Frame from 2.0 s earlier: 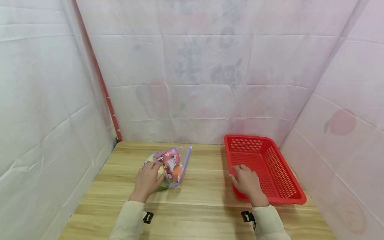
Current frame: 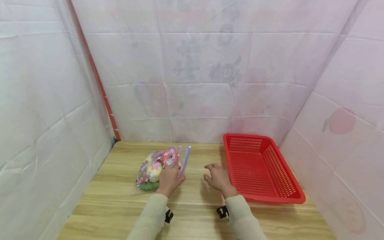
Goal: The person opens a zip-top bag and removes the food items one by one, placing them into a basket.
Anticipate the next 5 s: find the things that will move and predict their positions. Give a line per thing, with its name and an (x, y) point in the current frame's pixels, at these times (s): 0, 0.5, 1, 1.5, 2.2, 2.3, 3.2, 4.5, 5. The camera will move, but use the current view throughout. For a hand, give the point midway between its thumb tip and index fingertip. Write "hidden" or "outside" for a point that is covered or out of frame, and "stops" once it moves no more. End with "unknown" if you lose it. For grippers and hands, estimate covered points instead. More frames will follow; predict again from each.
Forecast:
clear printed zip-top bag with purple zipper: (161, 167) (161, 167) (162, 168) (166, 171) (168, 173) (168, 173) (173, 173) (177, 173) (175, 171)
orange: hidden hidden hidden (179, 181) (175, 185) (175, 186) (174, 186) (173, 181) (171, 181)
left hand: (187, 174) (184, 176) (186, 171) (187, 174) (184, 179) (183, 179) (178, 180) (172, 171) (191, 173)
right hand: (211, 174) (205, 174) (204, 167) (208, 164) (210, 162) (210, 163) (216, 166) (214, 171) (212, 170)

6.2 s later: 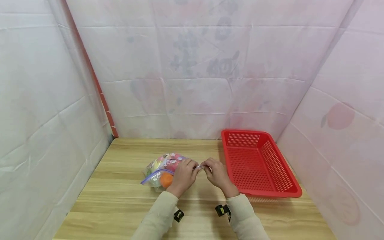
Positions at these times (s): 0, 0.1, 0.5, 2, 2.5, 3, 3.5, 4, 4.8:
clear printed zip-top bag with purple zipper: (166, 170) (166, 170) (167, 170) (172, 168) (173, 169) (174, 168) (175, 169) (176, 168) (179, 168)
orange: (167, 179) (167, 179) (167, 179) hidden (176, 179) (176, 179) (176, 180) (178, 179) (180, 178)
left hand: (204, 170) (204, 170) (203, 170) (190, 170) (185, 171) (183, 172) (180, 173) (178, 172) (172, 174)
right hand: (207, 169) (207, 168) (208, 168) (213, 162) (215, 162) (216, 161) (217, 161) (218, 159) (221, 157)

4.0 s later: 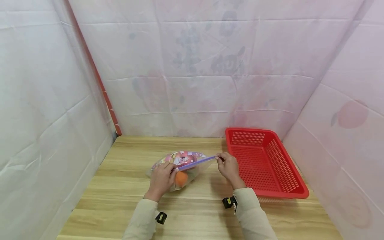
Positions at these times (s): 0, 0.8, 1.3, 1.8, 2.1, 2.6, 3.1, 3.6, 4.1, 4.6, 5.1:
clear printed zip-top bag with purple zipper: (179, 167) (183, 167) (183, 166) (184, 165) (184, 164) (184, 166) (187, 168) stops
red apple: hidden hidden hidden (193, 160) (193, 160) (193, 161) (193, 165) (193, 170) stops
left hand: (181, 172) (176, 174) (175, 172) (170, 173) (168, 174) (180, 178) (190, 172) (191, 174) (190, 170) (188, 168) (186, 161)
right hand: (223, 159) (225, 156) (228, 155) (229, 153) (229, 153) (228, 155) (226, 158) (224, 159) (223, 165) (219, 176) (224, 179)

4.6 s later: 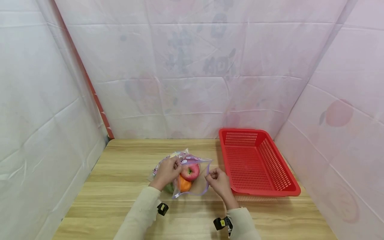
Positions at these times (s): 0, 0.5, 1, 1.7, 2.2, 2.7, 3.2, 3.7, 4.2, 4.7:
red apple: (190, 171) (190, 171) (190, 171) (190, 171) (191, 169) (190, 169) (191, 169) (198, 173) (212, 167) (233, 165)
left hand: (183, 169) (181, 163) (181, 161) (185, 162) (186, 161) (186, 162) (186, 161) (183, 163) (185, 164) (186, 165)
right hand: (214, 177) (219, 179) (220, 178) (207, 176) (194, 173) (191, 175) (194, 178) (200, 177) (217, 168) (237, 166)

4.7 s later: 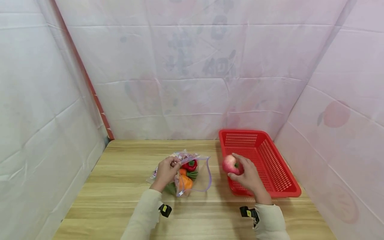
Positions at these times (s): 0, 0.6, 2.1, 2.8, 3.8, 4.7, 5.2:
red apple: (233, 165) (242, 171) (239, 174) stops
right hand: (237, 166) (248, 173) (243, 175) (206, 179) (191, 181) (187, 182) (188, 182)

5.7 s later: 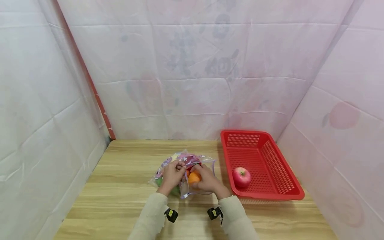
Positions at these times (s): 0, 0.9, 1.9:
orange: (195, 178) (215, 164) (233, 154)
right hand: (198, 181) (217, 164) (238, 153)

